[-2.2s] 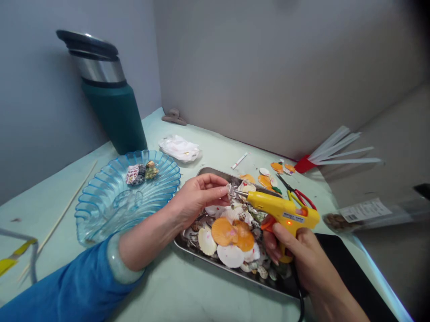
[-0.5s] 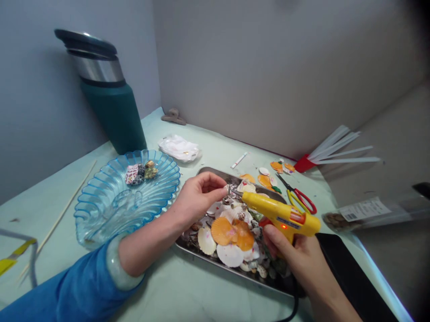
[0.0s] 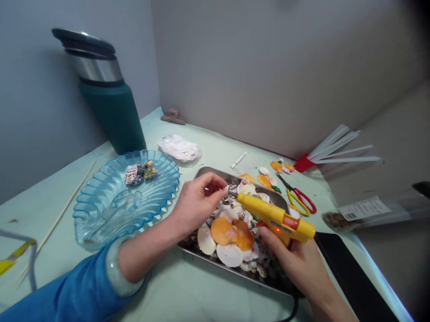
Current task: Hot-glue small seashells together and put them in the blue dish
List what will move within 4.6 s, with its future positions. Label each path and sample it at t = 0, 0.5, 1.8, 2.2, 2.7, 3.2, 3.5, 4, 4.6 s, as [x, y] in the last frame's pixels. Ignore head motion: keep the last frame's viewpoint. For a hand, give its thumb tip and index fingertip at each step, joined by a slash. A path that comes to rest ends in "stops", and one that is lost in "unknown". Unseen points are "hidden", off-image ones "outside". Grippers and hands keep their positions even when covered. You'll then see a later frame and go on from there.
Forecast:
right hand: [259, 229]/[256, 221] [261, 227]/[256, 219] [264, 225]/[269, 234] [266, 225]/[267, 230] [264, 227]/[268, 233] [265, 227]/[270, 239] [264, 227]/[270, 242] [266, 227]/[268, 233] [264, 226]/[266, 231]

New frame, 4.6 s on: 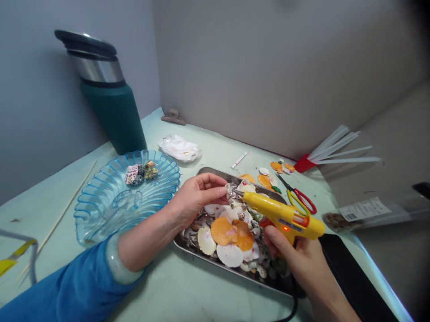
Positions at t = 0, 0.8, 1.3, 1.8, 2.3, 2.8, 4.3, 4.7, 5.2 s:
right hand: [265, 226]/[266, 231] [264, 226]/[272, 243] [267, 224]/[268, 230] [261, 227]/[257, 224] [261, 228]/[257, 224] [260, 226]/[256, 224] [265, 227]/[261, 223] [264, 226]/[261, 222] [265, 227]/[263, 225]

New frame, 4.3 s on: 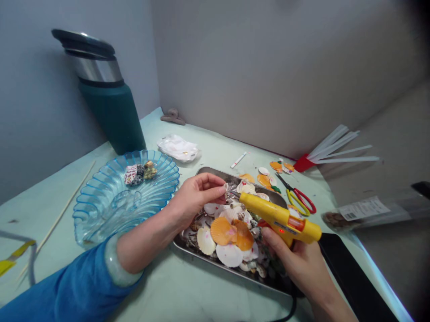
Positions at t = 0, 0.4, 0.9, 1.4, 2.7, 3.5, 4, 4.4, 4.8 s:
yellow hot glue gun: [279, 218] [280, 218] [280, 217] [280, 218] [272, 220] stops
right hand: [264, 226]/[260, 222] [264, 226]/[260, 222] [264, 227]/[262, 225] [264, 226]/[263, 228] [258, 230]/[256, 230] [258, 231]/[255, 224] [258, 231]/[255, 223] [258, 230]/[256, 226] [257, 231]/[255, 223]

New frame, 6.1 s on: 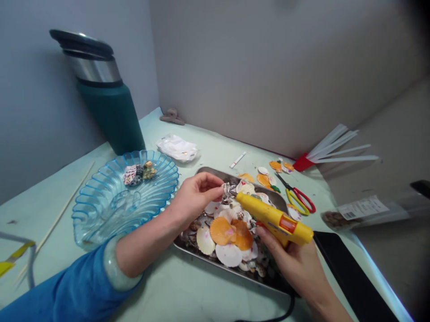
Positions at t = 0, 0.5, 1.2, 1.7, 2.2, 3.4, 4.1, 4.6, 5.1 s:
yellow hot glue gun: [273, 219] [273, 219] [276, 219] [275, 218] [271, 221] [304, 206] [300, 205] [293, 199] [295, 202]
small patterned seashell piece: [226, 189] [226, 189] [226, 189] [226, 189] [225, 190] [225, 186] [206, 208] [159, 206] [116, 178]
left hand: [227, 190]/[223, 186] [227, 191]/[224, 187] [227, 189]/[223, 186] [227, 190]/[224, 187] [227, 192]/[225, 189] [227, 187]/[223, 182] [201, 210]/[200, 206] [147, 200]/[150, 200] [105, 176]/[110, 175]
right hand: [259, 227]/[255, 227] [258, 228]/[255, 226] [260, 228]/[257, 226] [259, 226]/[256, 224] [257, 229]/[255, 227] [285, 214]/[282, 222] [278, 212]/[281, 229] [275, 201]/[276, 222] [274, 205]/[277, 217]

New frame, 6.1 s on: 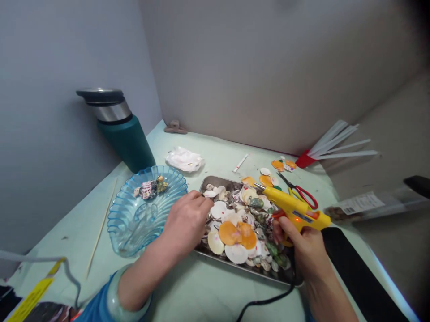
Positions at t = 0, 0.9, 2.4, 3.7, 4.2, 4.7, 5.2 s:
yellow hot glue gun: [296, 210] [294, 210] [293, 208] [289, 210] [277, 212] [270, 216] [266, 216]
white scallop shell with pink spots: [218, 210] [218, 210] [218, 210] [230, 202] [218, 191] [228, 204] [229, 206]
left hand: [204, 209]/[210, 212] [213, 205]/[215, 209] [216, 201]/[224, 200] [233, 201]/[223, 199] [220, 187]/[218, 190] [234, 203]/[228, 207] [236, 202]/[229, 208]
right hand: [279, 217]/[279, 224] [279, 217]/[277, 225] [279, 216]/[279, 230] [272, 217]/[274, 229] [263, 221]/[259, 216] [258, 225]/[254, 218] [257, 225]/[253, 216]

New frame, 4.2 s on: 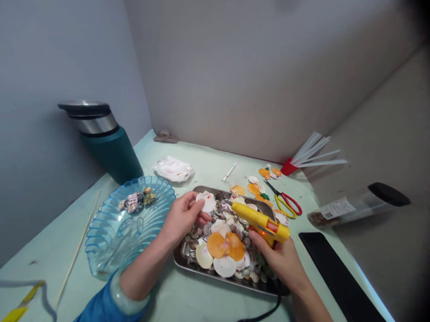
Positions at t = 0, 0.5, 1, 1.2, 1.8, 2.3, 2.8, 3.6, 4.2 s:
yellow hot glue gun: [261, 222] [255, 226] [252, 226] [252, 227] [249, 229] stops
white scallop shell with pink spots: [206, 202] [216, 214] stops
left hand: [207, 198]/[205, 202] [221, 214]/[215, 218] [223, 213]/[216, 220] [226, 218]/[217, 222] [223, 216]/[217, 225] [218, 217]/[213, 225] stops
right hand: [249, 232]/[246, 226] [244, 236]/[241, 229] [243, 236]/[240, 227] [243, 236]/[240, 226] [242, 239]/[242, 238] stops

